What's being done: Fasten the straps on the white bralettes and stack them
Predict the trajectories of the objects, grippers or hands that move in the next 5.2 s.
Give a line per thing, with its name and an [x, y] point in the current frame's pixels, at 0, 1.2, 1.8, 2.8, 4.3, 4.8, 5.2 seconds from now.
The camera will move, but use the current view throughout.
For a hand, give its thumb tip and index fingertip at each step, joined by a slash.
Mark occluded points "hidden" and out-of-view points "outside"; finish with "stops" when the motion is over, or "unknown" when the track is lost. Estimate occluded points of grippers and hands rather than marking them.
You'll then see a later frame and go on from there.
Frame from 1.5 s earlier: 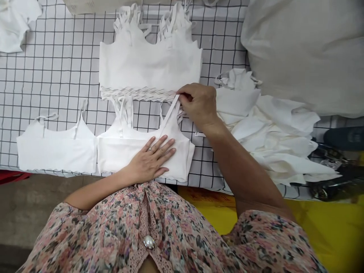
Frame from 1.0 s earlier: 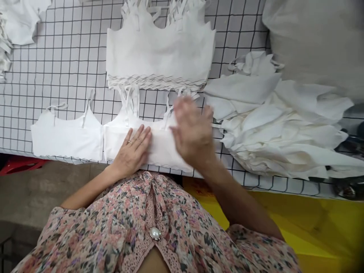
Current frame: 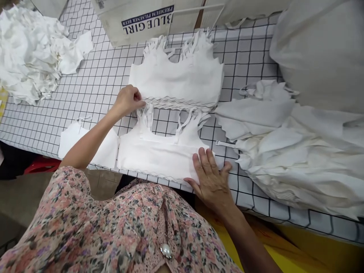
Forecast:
small stack of white bralettes: [163, 154] [166, 157] [166, 159] [163, 163] [198, 42] [177, 51] [172, 60]
left hand: [141, 105]/[139, 102] [144, 109]/[142, 97] [143, 159]/[144, 139] [130, 151]/[124, 151] [111, 2]/[107, 1] [138, 54]/[135, 52] [137, 68]/[133, 70]
right hand: [185, 175]/[195, 154] [182, 177]/[191, 156] [192, 175]/[202, 155] [203, 163]/[214, 163] unknown

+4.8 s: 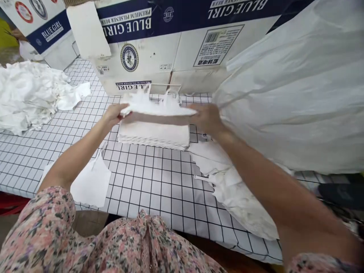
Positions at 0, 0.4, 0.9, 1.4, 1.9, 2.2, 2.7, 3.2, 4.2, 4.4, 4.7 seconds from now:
small stack of white bralettes: [159, 108] [157, 113] [155, 125] [158, 123] [160, 139] stops
white bralette with thin straps: [209, 155] [209, 155] [209, 155] [209, 155] [219, 152] [284, 147] [253, 192] [154, 180] [118, 178] [125, 166] [132, 175]
left hand: [131, 105]/[128, 103] [130, 114]/[126, 115] [128, 127]/[123, 128] [152, 130]/[150, 114] [138, 126]/[131, 105] [139, 149]/[142, 139] [208, 203]/[199, 163] [138, 159]/[137, 164] [99, 167]/[126, 159] unknown
right hand: [188, 115]/[182, 108] [188, 123]/[179, 117] [189, 140]/[177, 132] [159, 128]/[168, 111] [208, 142]/[209, 135] [316, 122]/[312, 127] outside/[308, 122] [190, 163]/[189, 156] [195, 177]/[188, 169] [223, 181]/[214, 169] unknown

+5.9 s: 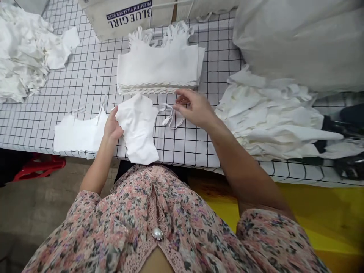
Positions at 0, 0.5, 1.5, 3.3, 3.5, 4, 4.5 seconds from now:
white bralette with thin straps: [138, 127] [139, 122] [146, 98] outside [162, 71] [160, 130] [160, 137]
right hand: [170, 106]/[172, 97] [159, 131]/[157, 134] [158, 90]/[170, 84] unknown

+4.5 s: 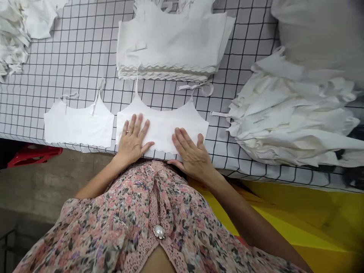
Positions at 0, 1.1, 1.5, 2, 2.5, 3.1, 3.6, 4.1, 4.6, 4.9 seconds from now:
white bralette with thin straps: [162, 131] [161, 134] [161, 133] [164, 136] [160, 133] [160, 133] [151, 135] [159, 132] stops
left hand: [153, 143]/[150, 120] [151, 130]/[145, 110] [150, 129]/[144, 107] [151, 129]/[145, 108] [150, 129]/[145, 107] [142, 117]/[142, 105] [139, 93]/[143, 89] [122, 103]/[125, 96] [129, 104]/[132, 98] [141, 85]/[145, 95]
right hand: [169, 159]/[174, 135] [133, 40]/[136, 47] [140, 10]/[139, 10] [120, 58]/[131, 56] outside outside [142, 93]/[134, 89] [151, 82]/[146, 83] [147, 99]/[147, 103] [146, 91]/[147, 98]

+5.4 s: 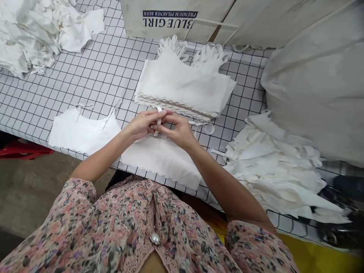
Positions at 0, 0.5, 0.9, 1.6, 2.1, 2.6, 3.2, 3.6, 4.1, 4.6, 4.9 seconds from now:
left hand: [168, 109]/[168, 114] [160, 128]/[157, 126] [153, 137]/[152, 131] [151, 144]/[150, 144] [155, 145]/[152, 147] [154, 144]/[152, 146] [154, 145]/[153, 147] [154, 144]/[149, 145] [149, 142]/[144, 141] [135, 165]/[136, 158] [129, 158]/[132, 159]
right hand: [153, 124]/[159, 126] [160, 119]/[164, 108] [159, 125]/[158, 128] [156, 140]/[156, 143] [154, 143]/[154, 145] [155, 143]/[154, 145] [157, 141]/[161, 149] [155, 123]/[160, 125] [149, 106]/[156, 106] [184, 167]/[185, 163] [194, 181]/[191, 180]

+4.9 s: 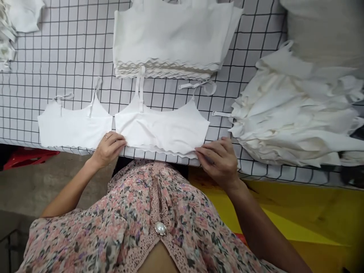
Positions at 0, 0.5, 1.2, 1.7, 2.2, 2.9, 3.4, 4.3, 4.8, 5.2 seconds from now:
left hand: [123, 144]/[127, 145] [142, 139]/[146, 124] [174, 124]/[193, 105] [124, 144]/[121, 138] [144, 138]/[135, 112] [184, 94]/[190, 91] [193, 89]/[192, 91] [209, 53]/[205, 77] [203, 87]/[196, 86] [173, 121]/[173, 116]
right hand: [196, 152]/[193, 151] [164, 155]/[166, 133] [201, 83]/[197, 85] [202, 102]/[198, 97] [181, 146]/[185, 122] [212, 53]/[218, 50] [243, 32]/[236, 24] [223, 60]/[207, 57] [198, 89]/[191, 76] [195, 104]/[193, 108]

